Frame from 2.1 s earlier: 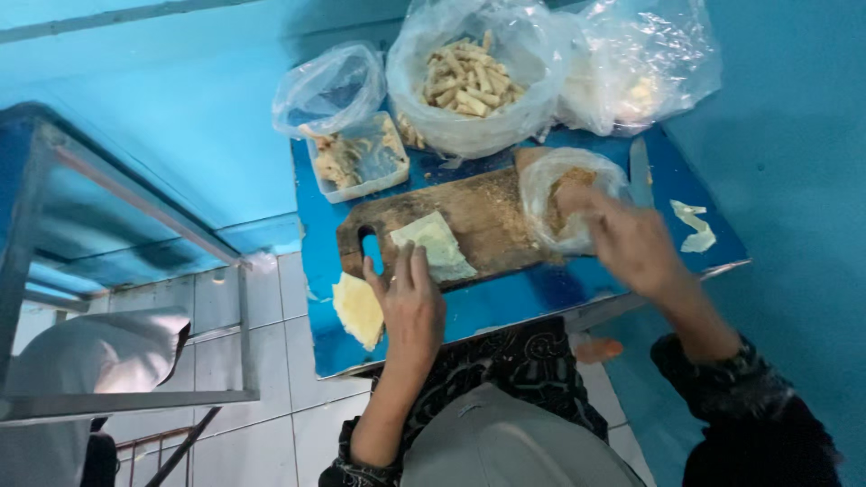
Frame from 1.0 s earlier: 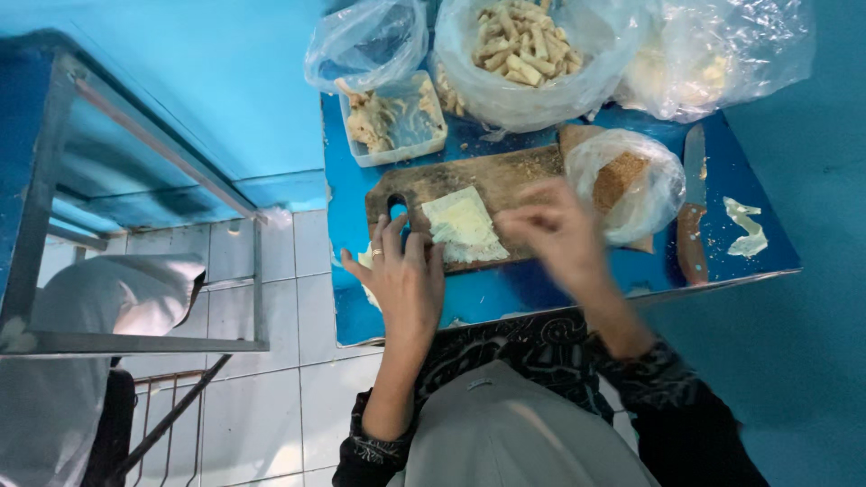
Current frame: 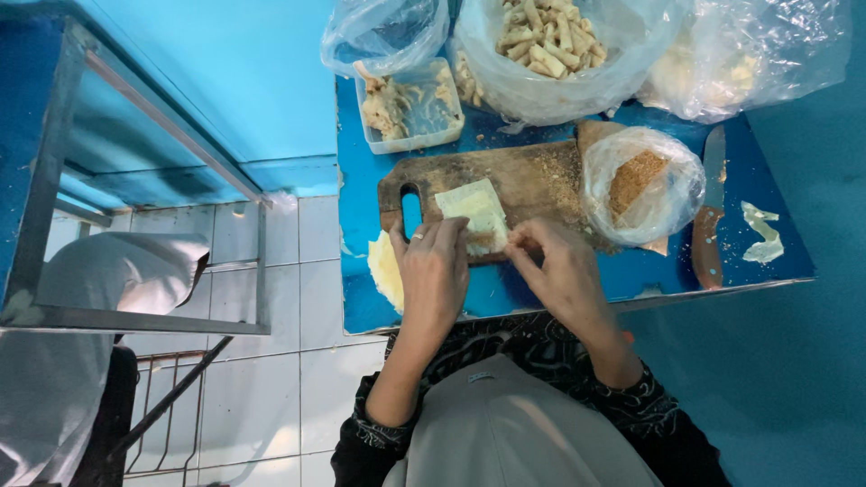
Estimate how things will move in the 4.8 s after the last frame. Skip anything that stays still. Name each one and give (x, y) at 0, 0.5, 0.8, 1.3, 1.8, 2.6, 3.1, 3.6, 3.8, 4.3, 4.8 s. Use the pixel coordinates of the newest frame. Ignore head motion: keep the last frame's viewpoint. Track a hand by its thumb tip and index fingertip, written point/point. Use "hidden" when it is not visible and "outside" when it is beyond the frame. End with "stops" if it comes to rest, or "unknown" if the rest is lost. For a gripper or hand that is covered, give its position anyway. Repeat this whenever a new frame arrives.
pale square pastry wrapper: (474, 216) (445, 221) (425, 226) (384, 236) (383, 229) (389, 228) (383, 229) (396, 215) (402, 212) (389, 220) outside
left hand: (462, 235)/(463, 225) (448, 237)/(452, 227) (433, 253)/(434, 240) (414, 257)/(401, 247) (416, 240)/(408, 225) (420, 232)/(415, 224) (414, 232)/(413, 228) (421, 231)/(425, 223) (419, 234)/(430, 199) (413, 229)/(388, 189) (387, 220)/(382, 201)
right hand: (508, 248)/(516, 236) (481, 241)/(480, 226) (464, 254)/(461, 237) (430, 249)/(437, 235) (426, 240)/(439, 226) (440, 233)/(444, 221) (432, 237)/(442, 221) (439, 232)/(450, 215) (451, 216)/(459, 209) (439, 219)/(450, 198) (505, 0)/outside

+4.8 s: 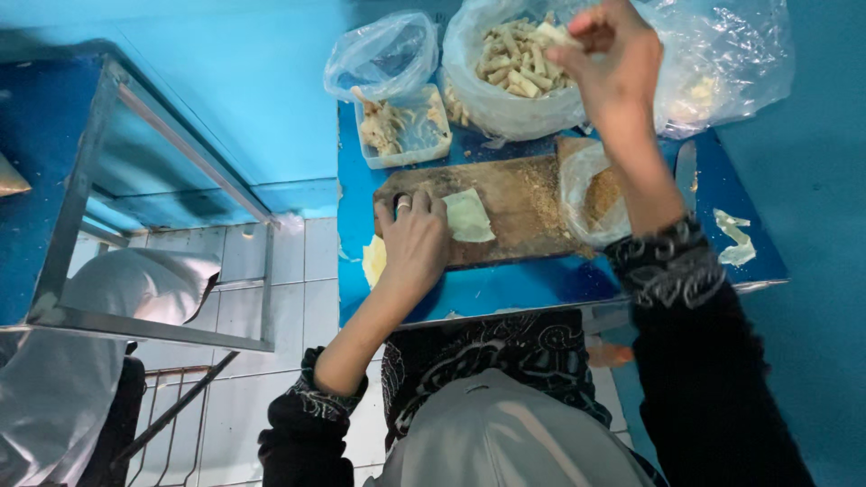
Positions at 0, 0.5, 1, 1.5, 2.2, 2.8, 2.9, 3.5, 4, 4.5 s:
left hand: (439, 229)/(435, 213) (430, 226)/(432, 212) (434, 225)/(430, 209) (433, 222)/(433, 211) (453, 224)/(459, 202) (438, 234)/(438, 229) (438, 230)/(436, 226) (437, 233)/(436, 226) (445, 217)/(440, 215) (442, 227)/(443, 218)
right hand: (547, 53)/(572, 24) (581, 208)/(583, 196) (577, 187)/(597, 176) (461, 228)/(457, 213) (480, 227)/(485, 217) (465, 247)/(469, 227) (461, 240)/(469, 227) (463, 233)/(467, 220) (463, 220)/(468, 210) (466, 224)/(467, 216)

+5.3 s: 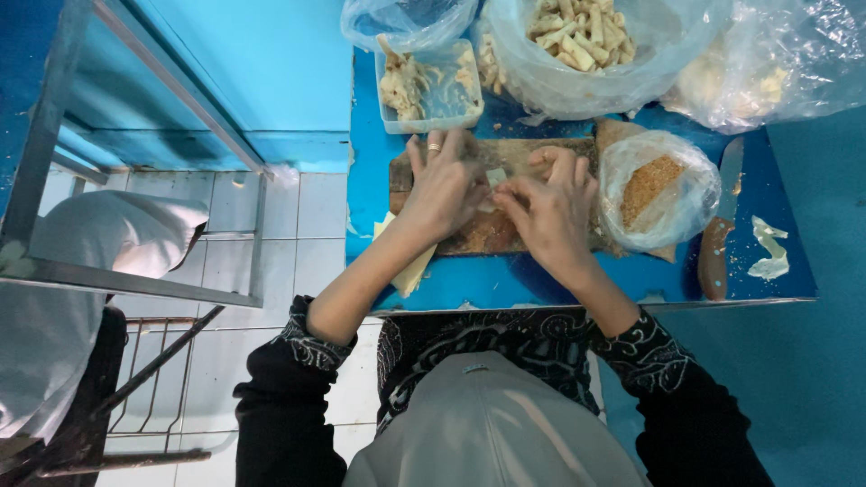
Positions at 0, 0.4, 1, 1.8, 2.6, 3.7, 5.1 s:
pale square pastry wrapper: hidden hidden (487, 196) (508, 187) (475, 219) (479, 211) (470, 206)
left hand: (481, 195)/(482, 181) (479, 193)/(476, 189) (474, 194)/(455, 165) (507, 166)/(513, 142) (442, 218)/(445, 199) (463, 215)/(470, 191) (454, 228)/(453, 213)
right hand: (497, 204)/(505, 190) (503, 192)/(509, 175) (499, 178)/(509, 167) (649, 146)/(666, 132) (608, 195)/(624, 178) (497, 225)/(508, 215) (476, 222)/(479, 211)

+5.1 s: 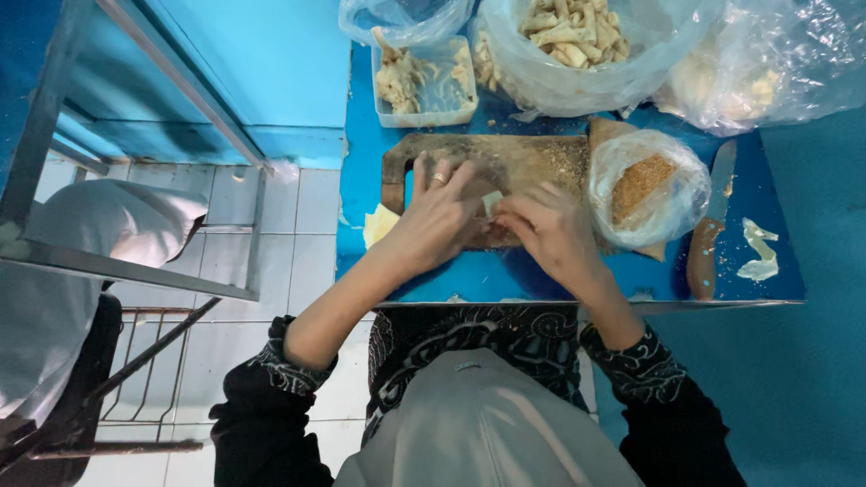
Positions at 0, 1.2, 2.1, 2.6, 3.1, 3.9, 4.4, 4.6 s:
knife with wooden handle: (712, 219) (712, 219) (712, 219) (712, 219) (712, 219) (772, 199) (586, 252) (549, 255)
pale square pastry wrapper: (492, 204) (505, 200) (514, 189) (519, 183) (519, 196) (471, 174) (441, 158) (446, 153)
left hand: (475, 226)/(475, 212) (490, 208)/(497, 191) (499, 198)/(504, 187) (444, 175)/(448, 148) (511, 216)/(504, 184) (481, 169)/(474, 167) (446, 150)/(442, 132) (451, 145)/(444, 140)
right hand: (499, 221)/(502, 209) (503, 218)/(515, 211) (517, 199)/(525, 179) (528, 164)/(540, 150) (531, 211)/(521, 208) (754, 220)/(783, 203) (601, 309)/(607, 267) (564, 295)/(573, 253)

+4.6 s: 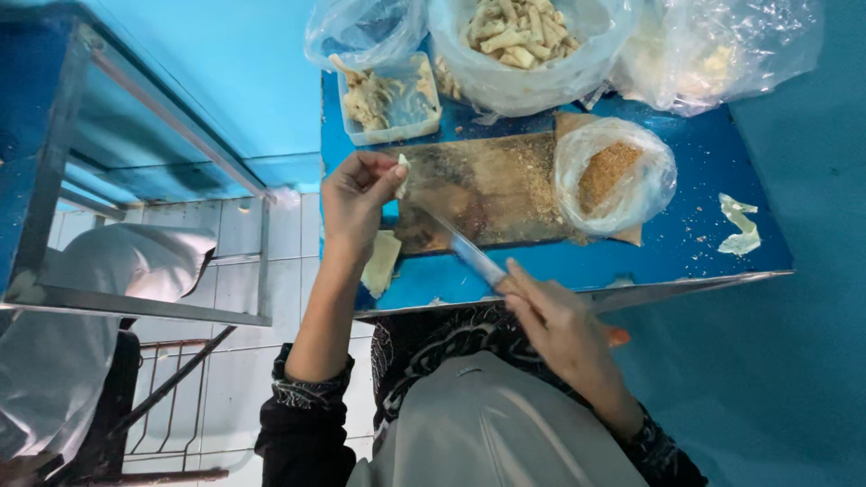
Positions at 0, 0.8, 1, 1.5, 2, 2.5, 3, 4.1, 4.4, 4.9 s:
knife with wooden handle: (484, 266) (520, 255) (512, 256) (509, 251) (742, 229) (704, 187) (686, 196) stops
pale square pastry wrapper: (402, 176) (461, 207) (458, 204) (452, 198) (445, 191) hidden hidden hidden hidden hidden
stack of yellow pastry wrappers: (382, 264) (382, 264) (382, 264) (382, 264) (382, 264) (382, 264) (382, 264) (355, 253) (368, 257) (358, 259)
thin bunch of yellow pastry wrappers: hidden hidden hidden hidden hidden hidden hidden (495, 187) (475, 206) (455, 256)
left hand: (400, 170)/(394, 166) (460, 221)/(457, 211) (460, 216)/(456, 209) (453, 216)/(451, 215) (439, 182)/(445, 178) outside (376, 187)/(373, 160) (378, 261)/(348, 226) (367, 254)/(341, 217) (356, 253)/(337, 227)
right hand: (520, 301)/(524, 260) (542, 294)/(546, 253) (532, 295)/(535, 254) (525, 298)/(529, 253) (723, 277)/(760, 254) (643, 232)/(689, 181) (634, 211)/(656, 182) (495, 178)/(495, 146) (478, 196)/(483, 162) (472, 258)/(455, 233)

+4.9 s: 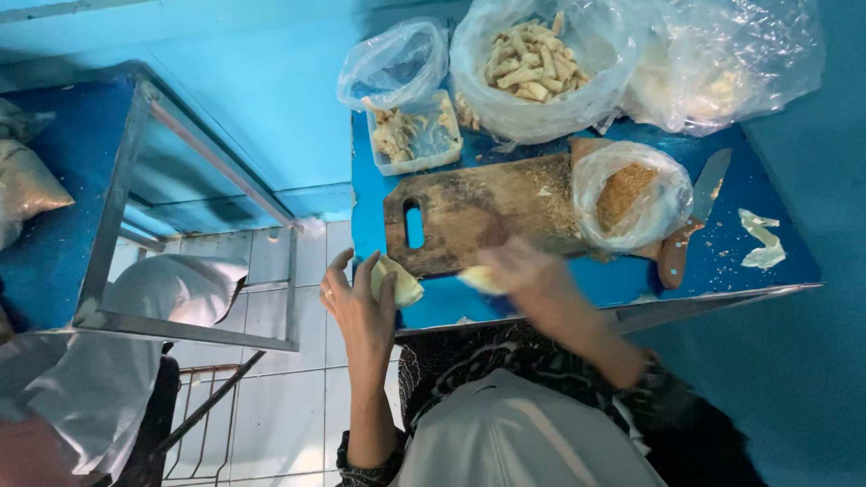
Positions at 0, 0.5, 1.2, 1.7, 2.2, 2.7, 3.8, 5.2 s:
thin bunch of yellow pastry wrappers: (483, 279) (502, 229) (454, 245) (471, 253) (470, 247) (417, 258) (454, 264) (454, 274)
small pale pastry wrapper: hidden hidden hidden hidden hidden (523, 201) (473, 210) (473, 210)
small pale pastry wrapper: hidden hidden hidden hidden hidden hidden (480, 253) (478, 228)
left hand: (391, 278)/(375, 254) (392, 271)/(374, 254) (447, 263)/(456, 259) (469, 262)/(470, 259) (471, 267)/(468, 255) (390, 272)/(399, 270) (439, 268)/(447, 271) (447, 280)/(450, 281)
right hand: (499, 279)/(482, 257) (510, 217)/(504, 191) (473, 263)/(472, 241) (491, 251)/(484, 244) (487, 262)/(488, 247) (539, 190)/(535, 187) (496, 241)/(484, 239) (493, 257)/(488, 250)

